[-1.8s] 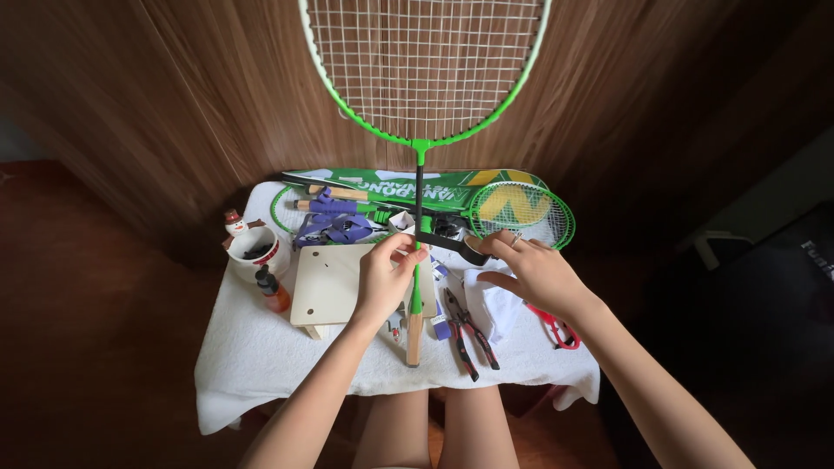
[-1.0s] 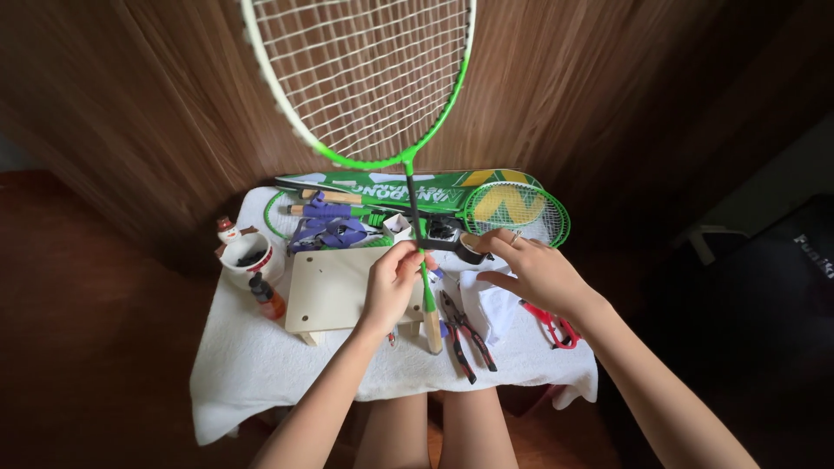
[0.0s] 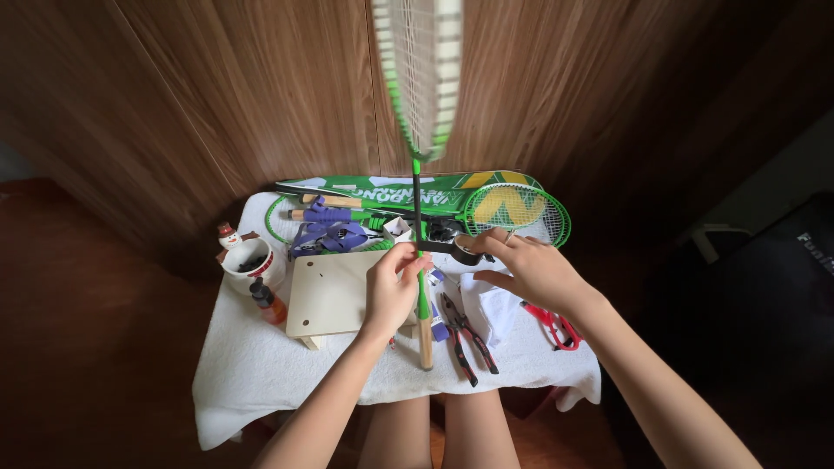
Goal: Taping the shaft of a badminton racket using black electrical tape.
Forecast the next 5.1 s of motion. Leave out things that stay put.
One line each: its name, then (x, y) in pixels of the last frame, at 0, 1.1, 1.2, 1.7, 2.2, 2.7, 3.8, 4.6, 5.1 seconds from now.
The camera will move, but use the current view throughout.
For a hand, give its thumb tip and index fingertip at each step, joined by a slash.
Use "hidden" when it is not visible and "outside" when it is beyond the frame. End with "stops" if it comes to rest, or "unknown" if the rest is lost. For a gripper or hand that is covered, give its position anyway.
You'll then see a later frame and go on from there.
green and white badminton racket: (417, 165) (417, 157) (425, 160) (425, 166) (437, 167) (424, 173) (408, 158) (416, 173) (407, 167)
roll of black electrical tape: (468, 249) (459, 255) (459, 255) (461, 261) (455, 262) (458, 263) (472, 268) stops
left hand: (427, 258)/(425, 256) (424, 261)/(422, 260) (424, 263)/(425, 265) (428, 271)/(423, 266) (420, 270)/(429, 268) (434, 276)/(432, 265) (418, 265)/(412, 261) (425, 270)/(428, 268) (427, 273)/(420, 267)
right hand: (477, 280)/(468, 245) (470, 287)/(454, 247) (471, 287)/(457, 250) (473, 291)/(469, 263) (467, 293)/(463, 260) (469, 293)/(464, 262) (477, 301)/(467, 257) stops

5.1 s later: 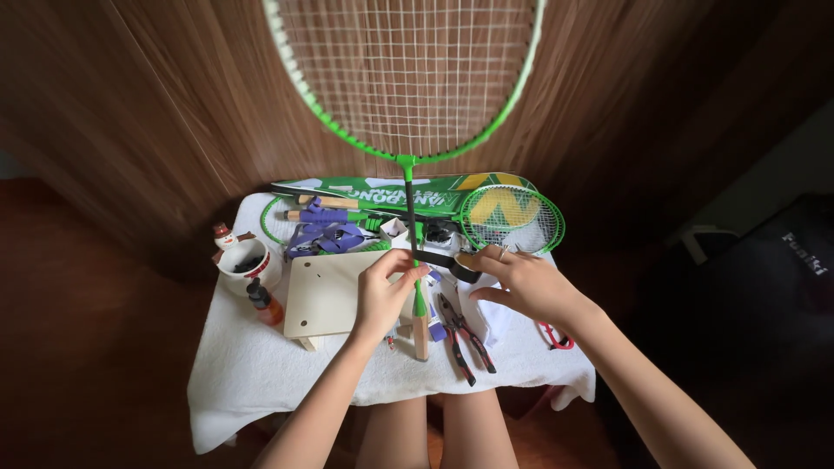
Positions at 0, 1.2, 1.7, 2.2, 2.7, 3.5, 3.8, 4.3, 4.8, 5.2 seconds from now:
green and white badminton racket: (407, 164) (431, 162) (432, 165) (431, 157) (442, 154) (432, 160) (428, 175) (431, 168) (447, 167) (464, 180)
roll of black electrical tape: (467, 267) (459, 266) (460, 267) (462, 267) (493, 279) (480, 273) stops
left hand: (427, 271)/(419, 265) (424, 269)/(420, 266) (430, 272)/(432, 271) (434, 270)/(423, 256) (434, 266)/(426, 259) (425, 273)/(423, 270) (431, 274)/(436, 273) (437, 271)/(429, 266) (431, 275)/(433, 273) (443, 282)/(445, 274)
right hand: (474, 299)/(463, 258) (468, 300)/(461, 261) (473, 302)/(459, 262) (471, 303)/(465, 263) (490, 313)/(489, 278) (479, 298)/(475, 265) (482, 298)/(479, 268) (486, 293)/(483, 263) (479, 297)/(475, 269) (480, 292)/(475, 266)

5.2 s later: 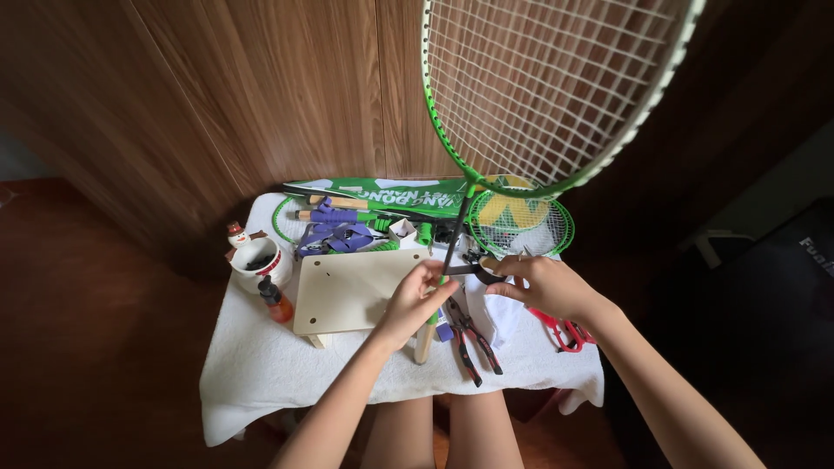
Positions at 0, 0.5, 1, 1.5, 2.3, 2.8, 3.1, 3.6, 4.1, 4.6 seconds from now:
green and white badminton racket: (473, 182) (469, 180) (445, 158) (438, 151) (427, 138) (438, 141) (437, 142) (447, 150) (459, 149) (445, 151)
left hand: (450, 282)/(452, 275) (446, 277)/(437, 271) (440, 270)/(436, 265) (439, 266)/(437, 262) (438, 261)/(435, 260) (437, 263)/(436, 266) (444, 265)/(433, 261) (438, 269)/(437, 265) (440, 273)/(447, 272) (443, 272)/(435, 267)
right hand: (488, 293)/(483, 267) (491, 296)/(493, 276) (484, 298)/(478, 266) (484, 298)/(484, 281) (478, 296)/(478, 273) (495, 293)/(490, 260) (499, 292)/(502, 266) (495, 289)/(495, 265) stops

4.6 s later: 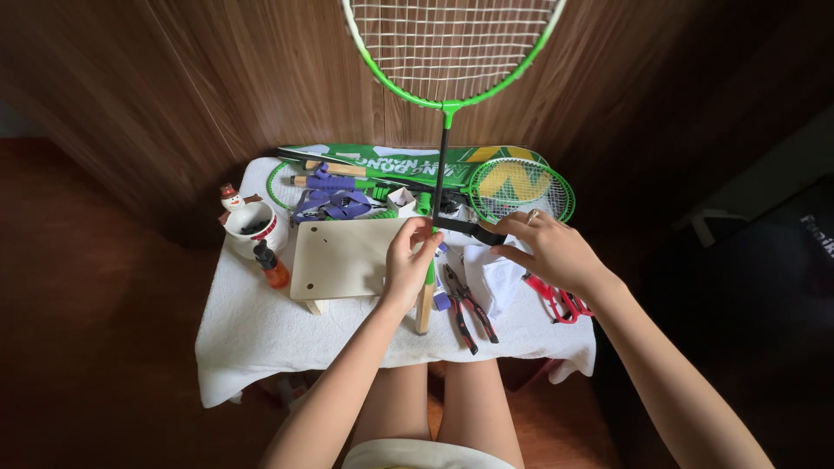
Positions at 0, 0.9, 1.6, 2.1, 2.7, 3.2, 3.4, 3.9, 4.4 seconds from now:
green and white badminton racket: (450, 111) (457, 110) (445, 112) (452, 121) (459, 112) (423, 106) (422, 106) (423, 104) (424, 121)
roll of black electrical tape: (491, 233) (478, 232) (486, 236) (482, 237) (477, 238) (487, 251) stops
left hand: (443, 236)/(436, 231) (431, 233)/(440, 236) (448, 243)/(441, 230) (442, 241)/(446, 238) (444, 236)/(441, 235) (429, 233)/(427, 228) (428, 233)/(427, 230) (424, 233)/(419, 231) (437, 242)/(439, 240)
right hand: (495, 253)/(495, 230) (483, 251)/(481, 228) (494, 255)/(494, 235) (488, 259)/(487, 233) (484, 261)/(484, 237) (480, 277)/(484, 248) (488, 276)/(483, 246) (494, 274)/(487, 243) (498, 276)/(485, 239)

